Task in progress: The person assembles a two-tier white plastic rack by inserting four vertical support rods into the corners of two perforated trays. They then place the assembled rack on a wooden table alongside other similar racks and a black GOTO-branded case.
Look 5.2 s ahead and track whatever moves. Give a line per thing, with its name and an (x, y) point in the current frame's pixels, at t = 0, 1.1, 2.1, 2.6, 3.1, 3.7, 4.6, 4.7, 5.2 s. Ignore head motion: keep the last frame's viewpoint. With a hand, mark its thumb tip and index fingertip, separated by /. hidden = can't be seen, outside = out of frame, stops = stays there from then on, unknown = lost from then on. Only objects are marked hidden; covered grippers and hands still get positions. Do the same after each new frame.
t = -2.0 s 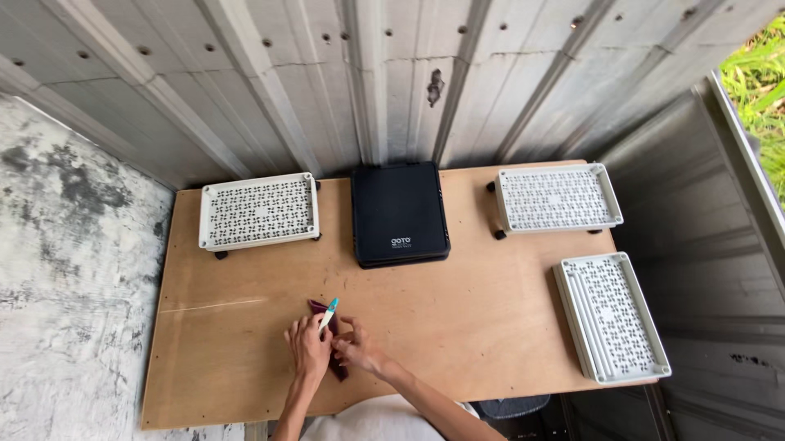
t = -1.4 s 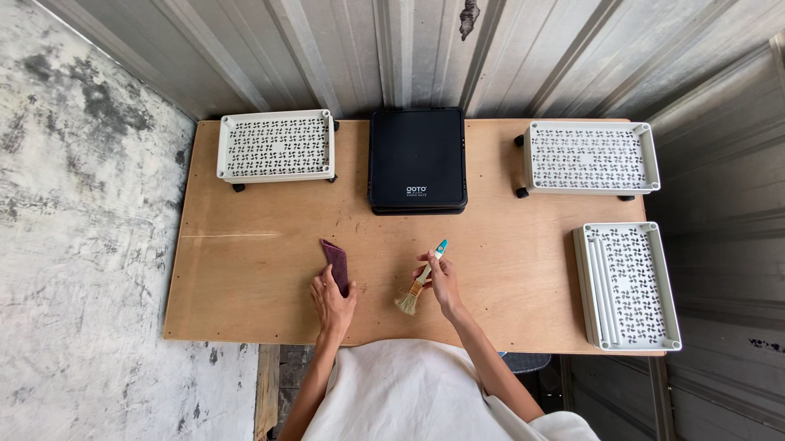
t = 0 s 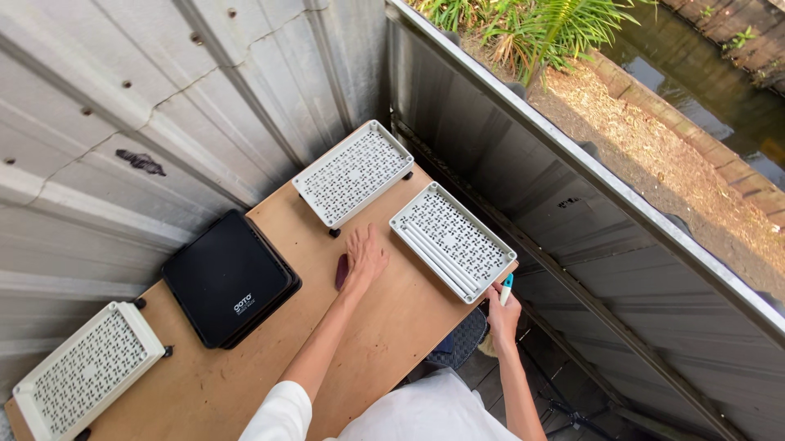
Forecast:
paintbrush with teal-tipped white handle: (498, 314) (453, 293) (310, 378) (306, 388) (326, 346) (402, 298) (377, 325) (376, 325) (341, 350)
purple cloth: (342, 271) (329, 284) stops
white perforated tray with rods: (453, 241) (383, 292) (257, 426) (257, 430) (277, 383) (361, 332) stops
left hand: (383, 251)/(371, 227) (328, 309)/(329, 298) outside outside outside/(232, 437) (325, 388)/(322, 390) (338, 361)/(342, 354) (340, 365)/(342, 359) (328, 392)/(328, 387)
right hand: (493, 287)/(492, 284) (446, 296)/(450, 302) (305, 385)/(309, 378) (302, 391)/(302, 383) (323, 351)/(320, 345) (395, 300)/(399, 298) (374, 329)/(372, 320) (374, 329)/(372, 320) (329, 357)/(334, 349)

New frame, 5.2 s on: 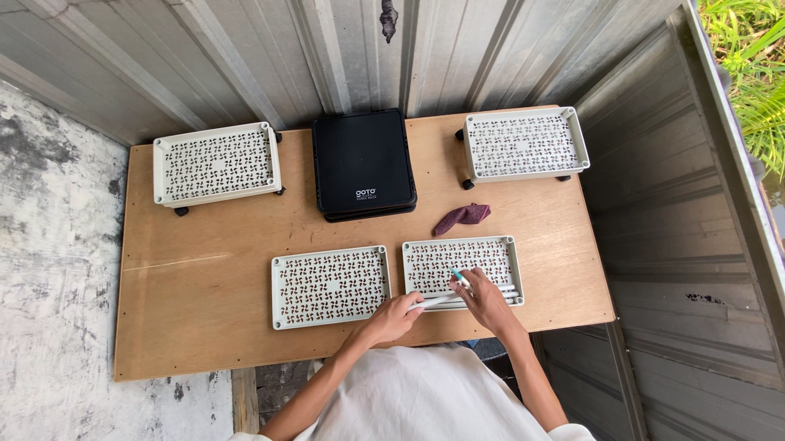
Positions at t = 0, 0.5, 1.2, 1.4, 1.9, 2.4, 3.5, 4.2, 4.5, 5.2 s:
paintbrush with teal-tipped white handle: (466, 285) (412, 280) (428, 245) (406, 264) (394, 261) (390, 257) (384, 257) (407, 266) (410, 274) (388, 275)
white support rod: (444, 299) (397, 257) (393, 263) (386, 251) (379, 245) (375, 244) (370, 243) (392, 285) (374, 244) (374, 270)
left hand: (422, 308)/(420, 304) (378, 287)/(387, 287) (376, 288)/(386, 290) (373, 282)/(388, 286) (365, 273)/(377, 277) (368, 268)/(376, 269) (364, 271)/(364, 264) (347, 280)/(368, 271) (375, 278)/(347, 242) (378, 275)/(384, 260)
right hand: (454, 284)/(455, 279) (414, 285)/(413, 278) (426, 256)/(421, 248) (411, 269)/(405, 262) (397, 257)/(396, 259) (391, 256)/(391, 256) (386, 256)/(386, 256) (386, 276)/(400, 264) (384, 268)/(386, 276) (373, 268)/(373, 271)

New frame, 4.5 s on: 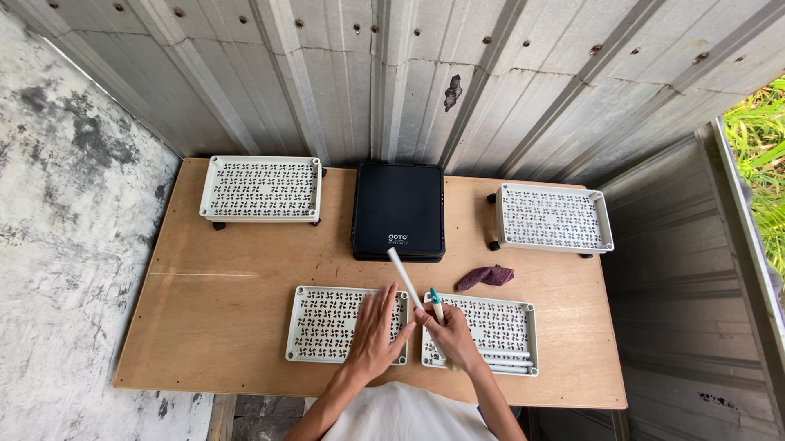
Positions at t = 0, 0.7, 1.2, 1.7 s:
paintbrush with teal-tipped white handle: (442, 323) (419, 321) (436, 331) (447, 331)
white support rod: (411, 288) (404, 312) (417, 311) (423, 312)
left hand: (410, 322)/(392, 284) (406, 318)/(414, 304) (400, 344)/(414, 301) (381, 310)/(416, 315)
right hand: (418, 314)/(418, 321) (406, 311)/(404, 313) (424, 304)/(417, 304) (432, 302)/(435, 316)

